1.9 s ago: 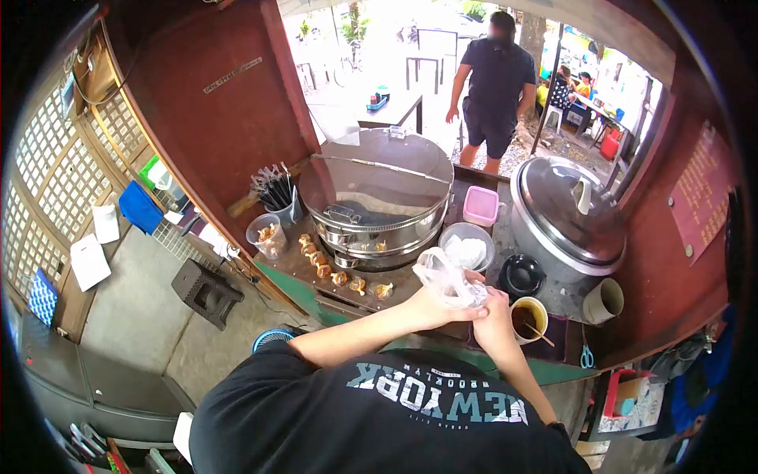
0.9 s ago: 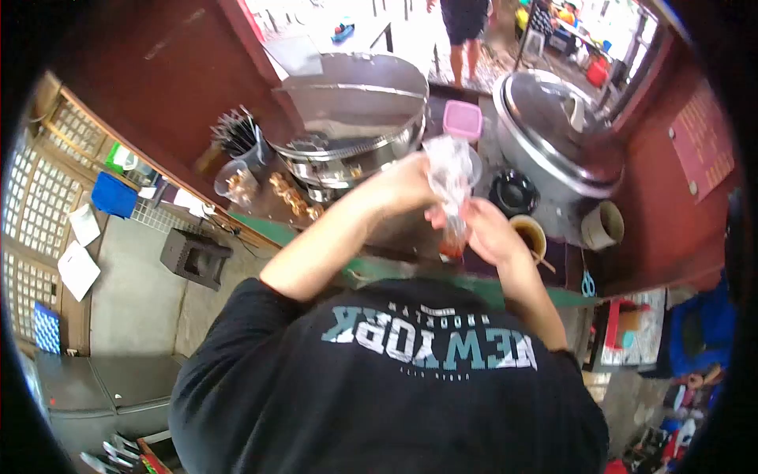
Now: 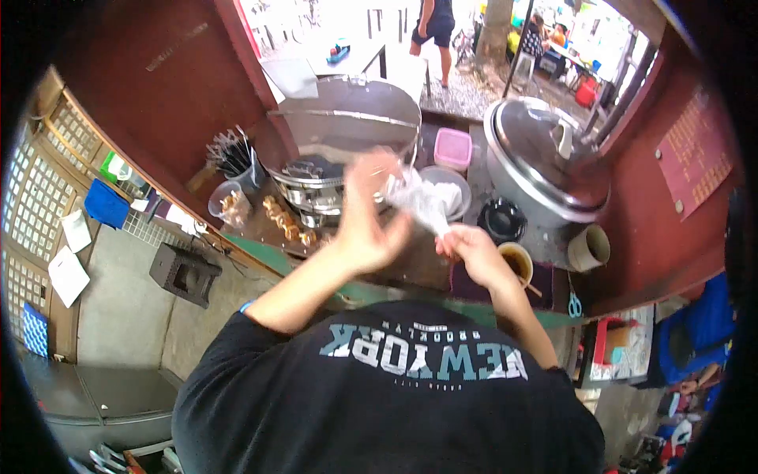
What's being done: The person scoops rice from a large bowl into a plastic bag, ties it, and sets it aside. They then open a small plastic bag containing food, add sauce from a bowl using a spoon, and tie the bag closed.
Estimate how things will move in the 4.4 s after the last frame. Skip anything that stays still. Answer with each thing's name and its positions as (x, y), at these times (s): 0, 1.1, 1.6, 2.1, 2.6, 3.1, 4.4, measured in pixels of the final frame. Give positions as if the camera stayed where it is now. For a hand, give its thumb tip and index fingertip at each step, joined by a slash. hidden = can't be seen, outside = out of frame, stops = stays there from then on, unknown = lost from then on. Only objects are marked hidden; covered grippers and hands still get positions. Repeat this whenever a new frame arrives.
clear plastic bag of sauce with twisted neck: (429, 211) (415, 253) (418, 275) (432, 265) (419, 259) (411, 270) (443, 272)
left hand: (412, 213)/(406, 166) (423, 271)/(418, 270) (418, 259)/(420, 255) (431, 267)/(424, 266) (429, 263)/(424, 253) (417, 281)/(413, 266) (438, 280)/(436, 270)
right hand: (445, 238)/(443, 252) (432, 270)/(430, 270) (429, 274)/(424, 268) (435, 260)/(436, 254) (430, 295)/(424, 273) (440, 305)/(418, 272) (453, 266)/(450, 256)

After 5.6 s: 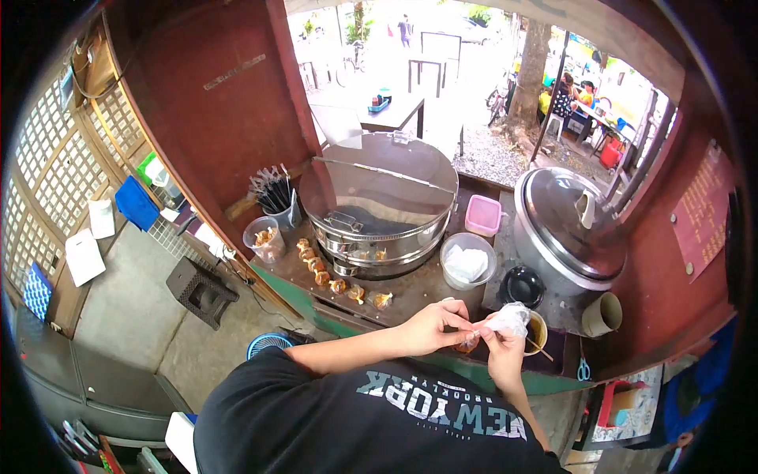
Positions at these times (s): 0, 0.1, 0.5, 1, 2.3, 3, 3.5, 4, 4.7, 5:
clear plastic bag of sauce with twisted neck: (495, 326) (497, 327) (491, 338) (496, 350) (493, 368) (449, 288) (446, 278) stops
small clear plastic bag: hidden hidden hidden hidden hidden hidden hidden hidden (465, 313) (443, 319)
left hand: (467, 341)/(475, 333) (466, 344)/(473, 338) (456, 345)/(455, 337) (455, 360)/(452, 353) (454, 368)/(452, 362) (452, 275)/(456, 262) (461, 259)/(461, 257) (466, 259)/(461, 250) (465, 293)/(460, 284) (442, 292)/(430, 289)
right hand: (480, 329)/(479, 328) (485, 330)/(481, 332) (460, 343)/(463, 336) (462, 346)/(459, 347) (461, 362)/(464, 359) (485, 340)/(485, 331) (494, 347)/(493, 342) (497, 339)/(498, 332) (475, 314)/(487, 311) (471, 334)/(470, 328)

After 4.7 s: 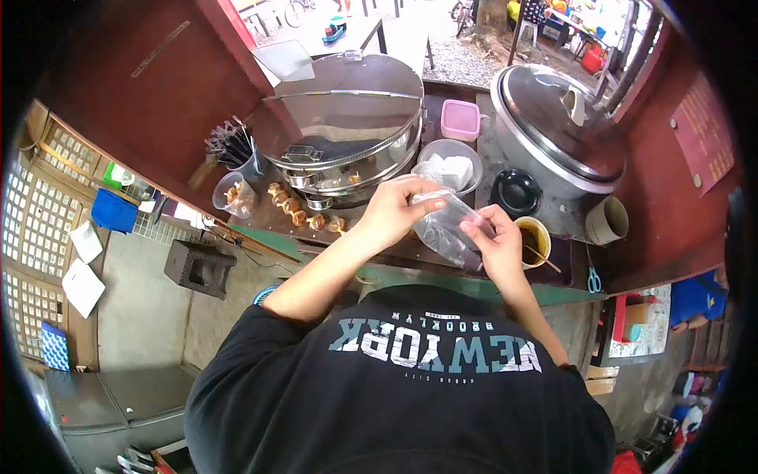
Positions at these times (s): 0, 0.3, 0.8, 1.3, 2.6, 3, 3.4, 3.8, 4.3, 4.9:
small clear plastic bag: (450, 228) (426, 238) (442, 234) (450, 235) (468, 241) (468, 239) (459, 227) (464, 225) (469, 241) (459, 269)
left hand: (445, 205)/(438, 195) (418, 207)/(405, 206) (455, 259)/(442, 248) (436, 226)/(442, 222) (438, 232)/(454, 220) (432, 229)/(451, 214) (425, 214)/(438, 191) (424, 217)/(435, 197) (451, 239)/(459, 217) (463, 238)/(474, 237)
right hand: (463, 228)/(476, 222) (462, 252)/(460, 244) (451, 246)/(456, 248) (463, 259)/(472, 251) (486, 254)/(491, 253) (490, 253)/(494, 247) (488, 245)/(493, 238) (493, 234)/(501, 226) (486, 240)/(490, 227) (481, 252)/(476, 242)

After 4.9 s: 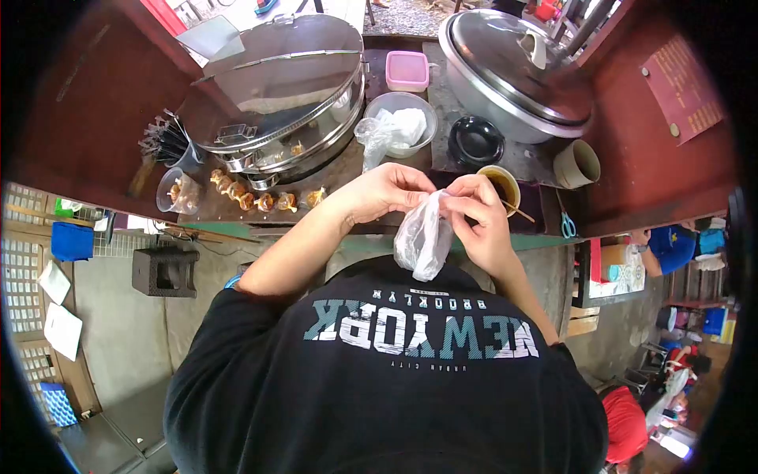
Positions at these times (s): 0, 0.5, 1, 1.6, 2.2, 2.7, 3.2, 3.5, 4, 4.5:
small clear plastic bag: (425, 235) (439, 222) (418, 209) (430, 207) (425, 200) (432, 214) (431, 198) (438, 199) (448, 199) (450, 200)
left hand: (425, 200)/(438, 197) (431, 205)/(437, 193) (421, 197)/(430, 187) (441, 210)/(447, 194) (427, 189)/(438, 183) (438, 200)/(453, 193) (430, 178)/(445, 177) (435, 181)/(452, 181) (449, 183)/(460, 189) (450, 184)/(463, 188)
right hand: (448, 213)/(441, 203) (436, 219)/(445, 184) (419, 225)/(428, 188) (426, 235)/(438, 216) (432, 234)/(438, 216) (452, 224)/(444, 209) (529, 224)/(541, 221) (530, 207)/(522, 202) (530, 213)/(521, 212) (538, 215)/(525, 213)

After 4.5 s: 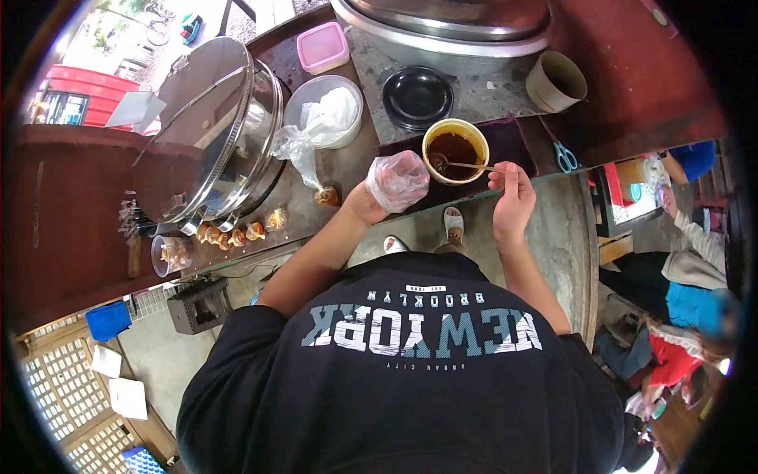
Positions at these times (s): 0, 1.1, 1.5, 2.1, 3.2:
long-handled sauce spoon: (469, 166) (472, 160) (438, 176) (432, 182) (467, 154)
left hand: (392, 164)/(410, 162) (387, 163)/(411, 153) (400, 164)/(413, 157) (416, 177)/(421, 171) (400, 154)/(411, 164)
right hand: (513, 165)/(497, 166) (530, 166)/(513, 164) (468, 178)/(460, 177) (459, 201)/(458, 196) (512, 159)/(499, 157)

